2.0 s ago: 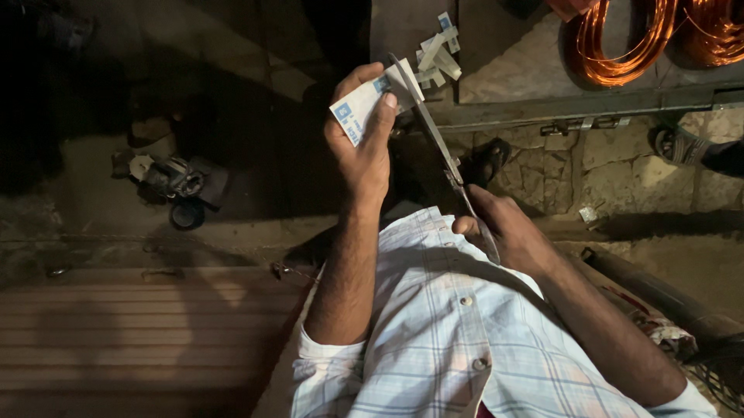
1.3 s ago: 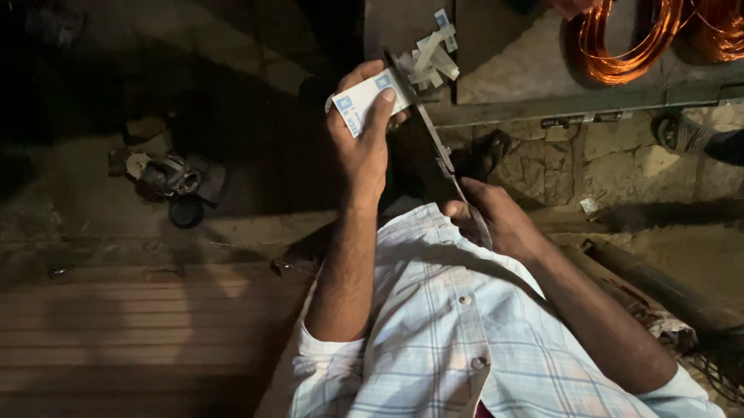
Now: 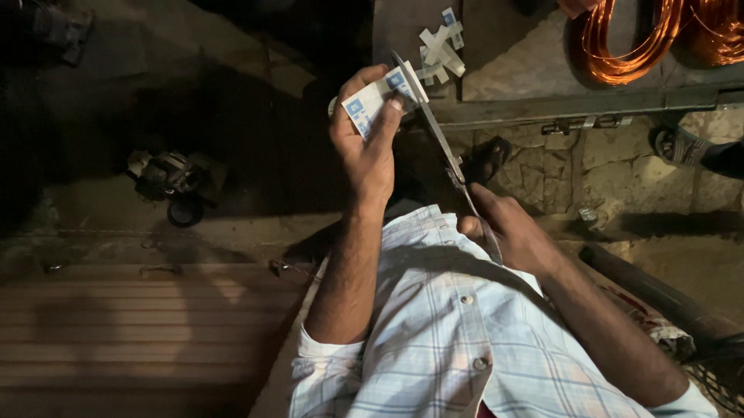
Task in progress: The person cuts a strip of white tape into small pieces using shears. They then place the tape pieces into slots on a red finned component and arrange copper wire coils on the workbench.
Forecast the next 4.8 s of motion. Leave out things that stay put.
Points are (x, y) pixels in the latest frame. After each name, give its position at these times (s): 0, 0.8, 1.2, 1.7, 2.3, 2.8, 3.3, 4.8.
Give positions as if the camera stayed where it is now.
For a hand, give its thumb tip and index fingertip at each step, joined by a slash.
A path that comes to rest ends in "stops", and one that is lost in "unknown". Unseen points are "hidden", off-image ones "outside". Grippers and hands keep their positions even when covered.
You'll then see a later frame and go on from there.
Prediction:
white tape strip with blue print: (379, 100) (376, 97) (370, 90) (377, 93) (376, 93) (386, 89) (374, 83) (393, 78)
left hand: (396, 105)/(384, 76) (398, 98)/(384, 70) (375, 90)/(364, 66) (386, 100)/(378, 70) (391, 99)/(381, 70) (403, 89)/(392, 63) (379, 81)/(368, 70) (400, 98)/(384, 76)
right hand: (466, 225)/(465, 214) (456, 212)/(455, 206) (474, 220)/(469, 212) (464, 229)/(458, 208) (451, 224)/(462, 221) (452, 205)/(454, 204) (466, 208)/(461, 212) (471, 223)/(464, 208)

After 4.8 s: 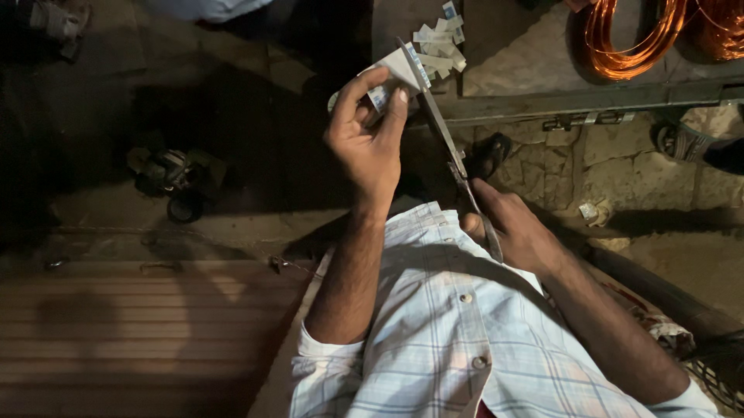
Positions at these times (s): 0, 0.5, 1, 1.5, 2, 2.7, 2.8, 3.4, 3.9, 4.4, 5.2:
right hand: (471, 222)/(464, 207) (459, 221)/(465, 213) (453, 210)/(459, 199) (450, 198)/(452, 205) (460, 225)/(457, 214) (457, 217)/(453, 211) (447, 222)/(454, 208) (451, 209)/(464, 201) (459, 208)/(458, 207) (463, 225)/(461, 204) (464, 223)/(461, 201)

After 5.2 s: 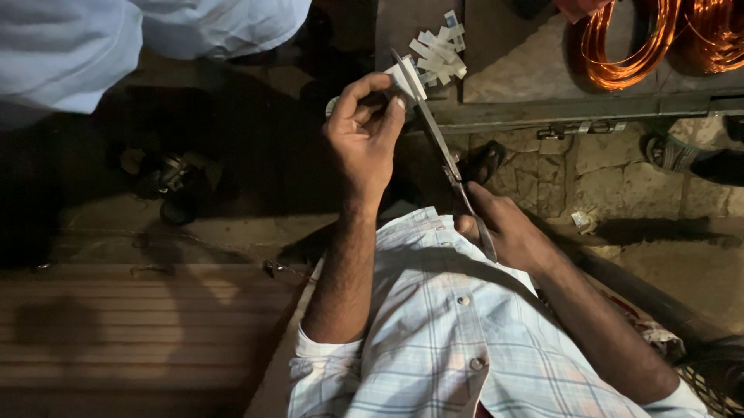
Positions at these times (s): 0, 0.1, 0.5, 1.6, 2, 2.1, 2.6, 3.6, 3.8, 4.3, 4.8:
white tape strip with blue print: (401, 80) (401, 81) (403, 85) (401, 88) (384, 82) (385, 77) (398, 76) (402, 78) (404, 81) (400, 85) (392, 74)
left hand: (398, 102)/(385, 79) (399, 103)/(386, 79) (399, 104)/(386, 81) (403, 100)/(392, 80) (383, 96)/(369, 76) (382, 93)/(369, 74) (395, 100)/(380, 71) (397, 101)/(386, 74) (400, 102)/(388, 76) (399, 99)/(388, 73) (393, 96)/(379, 65)
right hand: (462, 223)/(458, 202) (464, 223)/(458, 207) (458, 223)/(457, 208) (448, 209)/(456, 206) (457, 213)/(458, 210) (464, 220)/(459, 208) (460, 224)/(456, 212) (453, 217)/(462, 214) (451, 218)/(461, 219) (452, 212)/(453, 209) (461, 226)/(457, 212)

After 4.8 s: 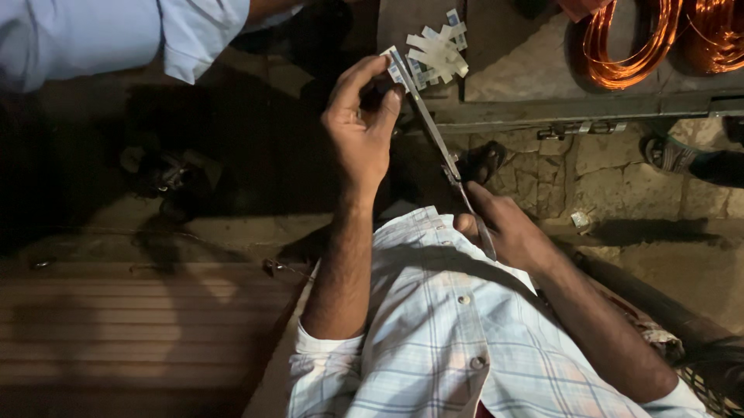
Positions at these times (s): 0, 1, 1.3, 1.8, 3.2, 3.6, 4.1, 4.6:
large metal shears: (448, 164) (449, 163) (450, 163) (440, 160) (505, 186) (539, 184) (535, 180) (530, 171)
left hand: (396, 92)/(382, 61) (397, 93)/(382, 61) (397, 96)/(382, 63) (391, 104)/(372, 71) (413, 70)/(411, 40) (414, 110)/(421, 88) (429, 126)/(428, 116) (430, 77)/(431, 76)
right hand: (463, 223)/(458, 210) (462, 223)/(458, 215) (451, 219)/(465, 218) (446, 220)/(463, 212) (524, 253)/(505, 231) (545, 241)/(528, 220) (549, 242)/(538, 226) (548, 238)/(530, 212)

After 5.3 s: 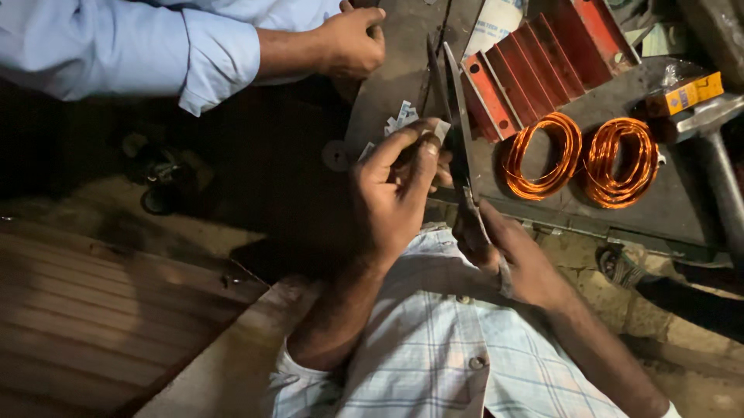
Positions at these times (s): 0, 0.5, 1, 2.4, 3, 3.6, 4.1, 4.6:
large metal shears: (467, 188) (464, 192) (475, 199) (480, 138) (493, 139) (513, 171) stops
small white tape piece: (438, 131) (435, 137) (421, 147) (397, 147) (413, 171) (541, 242) (588, 267) (619, 256)
left hand: (432, 149)/(435, 127) (431, 151)/(435, 132) (427, 146)/(429, 147) (411, 143)/(411, 151) (433, 166)/(435, 172) (469, 185)/(460, 162) (587, 269)/(576, 254) (608, 260)/(602, 257)
right hand: (488, 260)/(456, 209) (470, 253)/(466, 227) (498, 270)/(473, 241) (474, 193)/(497, 173) (472, 193)/(472, 188) (564, 245)/(560, 248) (591, 277)/(599, 260) (619, 258)/(619, 251)

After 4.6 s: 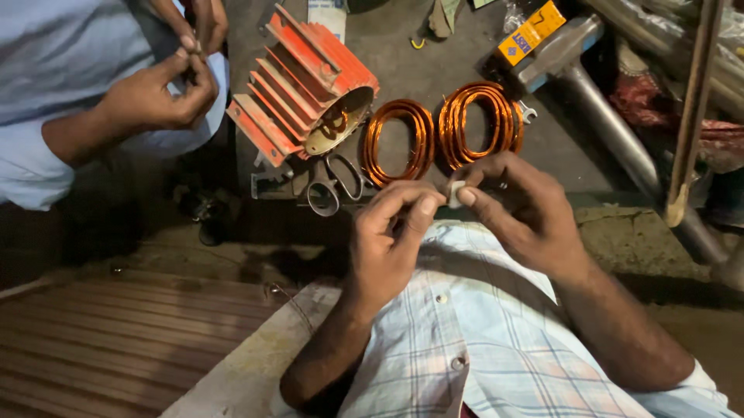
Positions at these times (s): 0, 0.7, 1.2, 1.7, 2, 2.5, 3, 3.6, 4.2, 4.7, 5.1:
small white tape piece: (456, 193) (439, 205) (437, 195) (446, 199) (462, 197) (441, 197) (434, 192) (437, 189) (446, 193) (467, 192) (459, 196)
left hand: (431, 200)/(437, 198) (431, 203)/(438, 206) (426, 201)/(437, 194) (436, 210)/(444, 199) (443, 197)/(449, 187) (415, 191)/(417, 181) (408, 182)/(407, 171) (409, 186)/(417, 175) (426, 189)/(427, 176) (450, 190)/(456, 176) (442, 196)/(444, 175)
right hand: (462, 194)/(463, 185) (446, 217)/(452, 194) (441, 208)/(456, 190) (451, 210)/(468, 195) (474, 207)/(490, 190) (468, 224)/(482, 208) (460, 220)/(471, 205) (460, 216)/(470, 196) (462, 215)/(474, 196) (476, 209)/(484, 190) (470, 213)/(479, 192)

